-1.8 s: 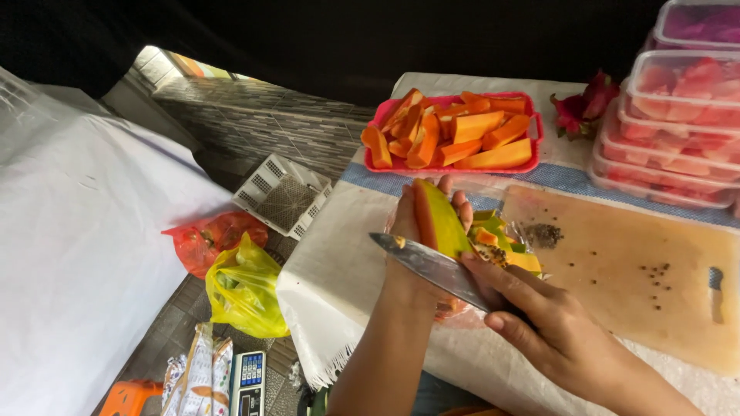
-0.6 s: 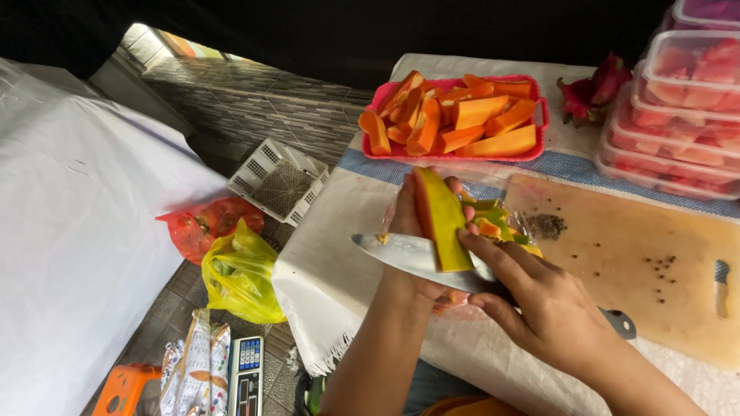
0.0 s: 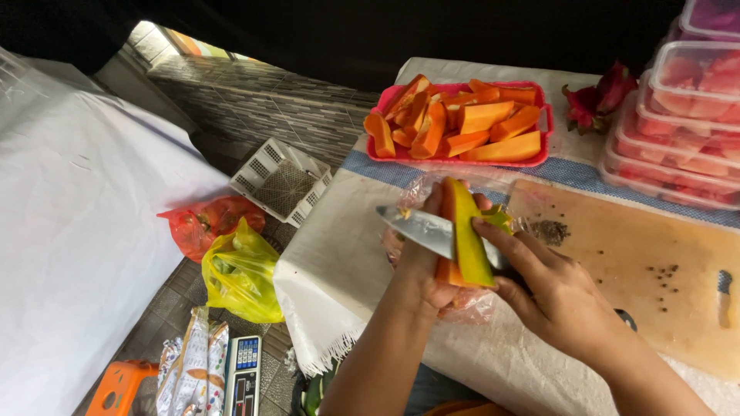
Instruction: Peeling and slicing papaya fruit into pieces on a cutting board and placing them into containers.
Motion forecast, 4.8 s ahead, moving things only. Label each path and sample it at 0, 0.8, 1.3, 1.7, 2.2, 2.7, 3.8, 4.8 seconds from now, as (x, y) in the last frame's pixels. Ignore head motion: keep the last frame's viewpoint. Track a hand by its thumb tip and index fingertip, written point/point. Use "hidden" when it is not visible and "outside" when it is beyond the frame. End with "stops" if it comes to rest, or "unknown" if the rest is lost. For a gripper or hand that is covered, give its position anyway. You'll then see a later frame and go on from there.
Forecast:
kitchen knife with black handle: (486, 254) (516, 242) (531, 246) (475, 250) (462, 258) (453, 281) (470, 265) (487, 243)
papaya wedge: (458, 231) (476, 270) (465, 263) (416, 264) (358, 235) (419, 215) (431, 218) (440, 258)
wide green papaya peel strip: (469, 235) (555, 266) (596, 262) (525, 255) (480, 213) (483, 213) (483, 213) hidden
narrow green papaya peel strip: hidden hidden hidden hidden (378, 235) (439, 207) (448, 225) (475, 248)
left hand: (437, 180)/(467, 192) (480, 207)/(502, 224) (483, 291)/(504, 227) (425, 300)/(435, 217) (364, 208)/(386, 198) (416, 172)/(437, 194) (427, 189)/(455, 203) (442, 261)/(464, 240)
right hand: (492, 279)/(481, 224) (523, 257)/(498, 211) (543, 250)/(509, 235) (478, 234)/(485, 277) (452, 208)/(450, 256) (467, 306)/(445, 241) (469, 289)/(461, 231) (492, 264)/(477, 208)

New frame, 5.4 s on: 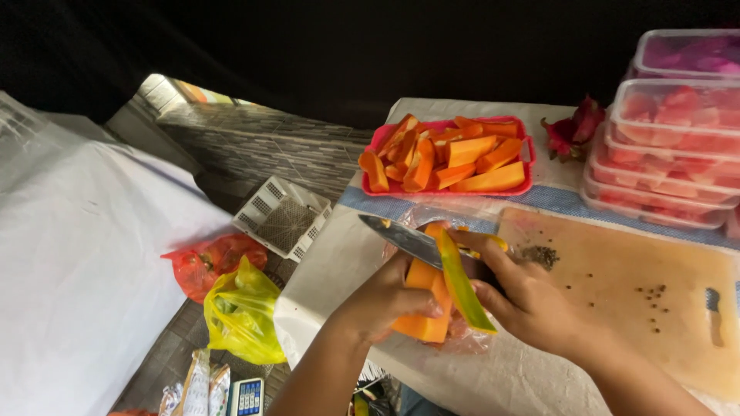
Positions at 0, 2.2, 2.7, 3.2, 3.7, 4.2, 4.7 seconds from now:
kitchen knife with black handle: (462, 261) (691, 315) outside (665, 326) (709, 341) outside (689, 379)
papaya wedge: (428, 289) (399, 123) (404, 127) (398, 136) stops
clear plastic bag of peels: (453, 277) (453, 277) (453, 277) (453, 277) (445, 283) (437, 276) (432, 289)
narrow green papaya peel strip: (461, 283) hidden (488, 282) (488, 282) (488, 282) hidden hidden
left hand: (439, 306)/(462, 248) (420, 133)/(418, 131) (404, 125)/(395, 111) (406, 164)/(395, 140) (527, 258)/(538, 255) (422, 193)/(441, 196) (454, 221)/(483, 199)
right hand: (472, 279)/(454, 233) (674, 343)/(710, 299) (734, 361)/outside (672, 362)/(674, 322) (709, 349)/(706, 346) outside (694, 363)/(705, 326)

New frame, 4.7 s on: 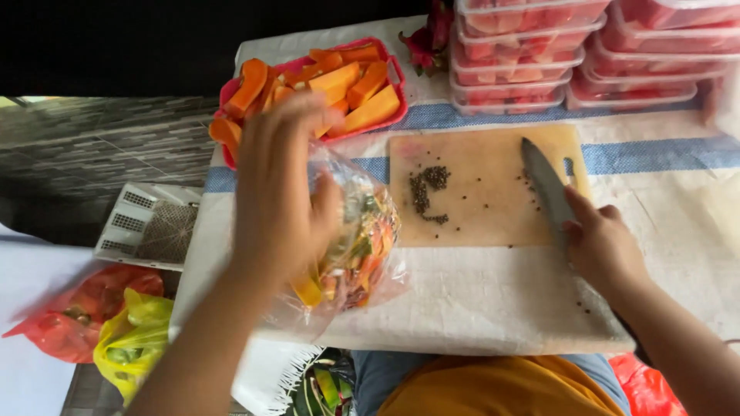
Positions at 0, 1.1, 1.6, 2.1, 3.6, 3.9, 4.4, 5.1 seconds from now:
kitchen knife with black handle: (569, 237) (450, 231) (482, 225) (384, 264) (394, 263) (406, 271) (469, 241) (456, 247)
pile of black papaya seeds: (428, 187) (431, 177) (448, 159) (306, 197) hidden hidden hidden hidden
left hand: (318, 164)/(339, 127) (408, 166)/(401, 162) (415, 149)/(402, 129) (149, 199)/(214, 131) (279, 214)/(269, 187) (308, 244)/(312, 185) (311, 212)/(287, 161) (452, 202)/(444, 166)
right hand: (570, 223)/(571, 188) (458, 234)/(456, 193) (474, 207)/(470, 169) (360, 225)/(320, 161) (401, 270)/(389, 266) (427, 274)/(401, 256) (488, 259)/(470, 232) (468, 261)/(459, 235)

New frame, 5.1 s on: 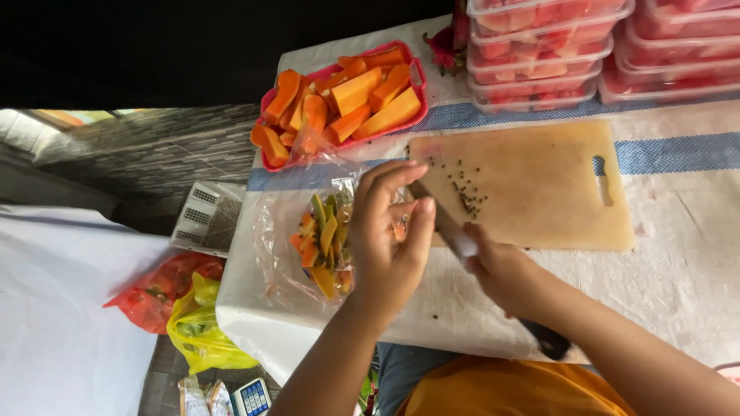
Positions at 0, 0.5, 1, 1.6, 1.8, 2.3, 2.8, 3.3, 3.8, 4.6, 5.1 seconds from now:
kitchen knife with black handle: (465, 245) (509, 272) (554, 173) (589, 226) (573, 255) (507, 265) (480, 252) (476, 253) (508, 238) (369, 260) (602, 261)
left hand: (430, 200)/(423, 167) (429, 189)/(417, 162) (416, 175)/(420, 162) (430, 158)/(431, 147) (449, 158)/(441, 144) (427, 163)/(443, 156) (411, 169)/(429, 163) (403, 162)/(429, 160) (325, 216)/(380, 145) (330, 293)/(295, 204) (305, 237)/(301, 212)
right hand: (475, 260)/(469, 233) (526, 280)/(505, 251) (567, 182)/(537, 159) (603, 238)/(587, 201) (589, 266)/(574, 222) (508, 281)/(516, 232) (482, 265)/(494, 221) (478, 260)/(485, 217) (520, 248)/(513, 191) (387, 276)/(355, 220) (622, 279)/(607, 222)

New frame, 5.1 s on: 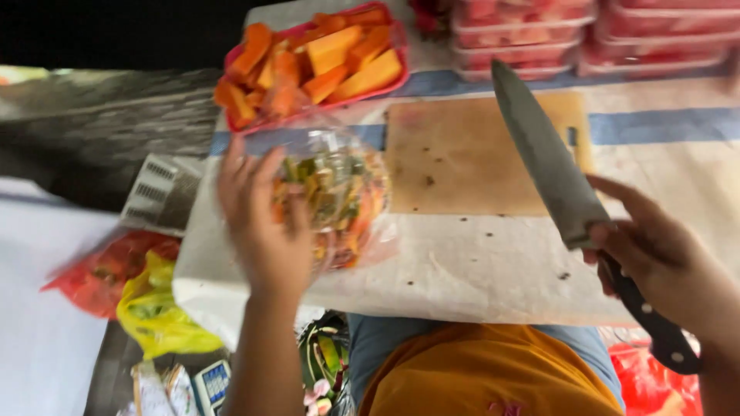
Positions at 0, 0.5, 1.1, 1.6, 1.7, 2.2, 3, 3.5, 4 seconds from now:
kitchen knife with black handle: (580, 220) (652, 373) (615, 371) (579, 346) (577, 344) (576, 340) (543, 330) (541, 330) (546, 338)
left hand: (282, 188)/(279, 157) (467, 255)/(471, 228) (413, 293)/(411, 279) (440, 258)/(440, 224) (446, 248)/(451, 216) (449, 235)/(474, 213) (461, 238)/(476, 218) (463, 237)/(479, 225) (442, 232)/(446, 231)
right hand: (599, 235)/(586, 181) (684, 402)/(672, 352) (630, 380)/(618, 329) (594, 354)/(582, 307) (594, 351)/(577, 308) (588, 347)/(573, 310) (561, 343)/(546, 307) (560, 343)/(539, 311) (554, 337)/(536, 309)

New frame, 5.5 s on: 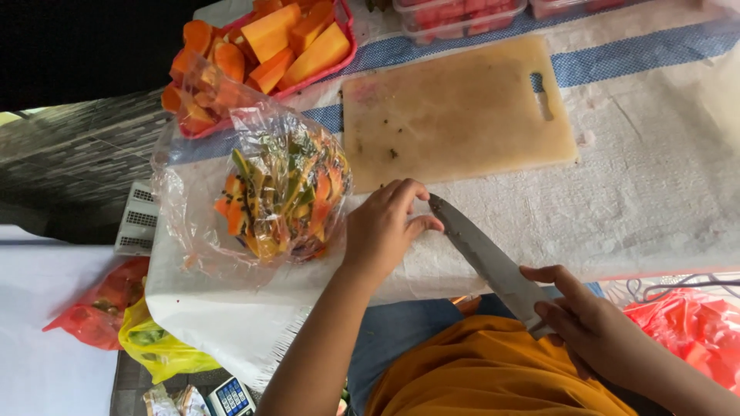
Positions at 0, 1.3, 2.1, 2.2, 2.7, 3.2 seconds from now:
kitchen knife with black handle: (532, 306) (376, 235) (380, 219) (397, 205) (486, 165) (510, 173)
clear plastic bag of peels: (272, 194) (272, 194) (272, 194) (272, 194) (274, 198) (191, 228)
left hand: (446, 227)/(421, 203) (211, 206)/(163, 178) (151, 248)/(93, 231) (148, 245)/(65, 219) (139, 209)/(150, 194) outside
right hand: (543, 306)/(521, 279) (386, 237)/(341, 196) (391, 230)/(350, 173) (399, 217)/(373, 150) (492, 185)/(476, 146) (514, 188)/(501, 152)

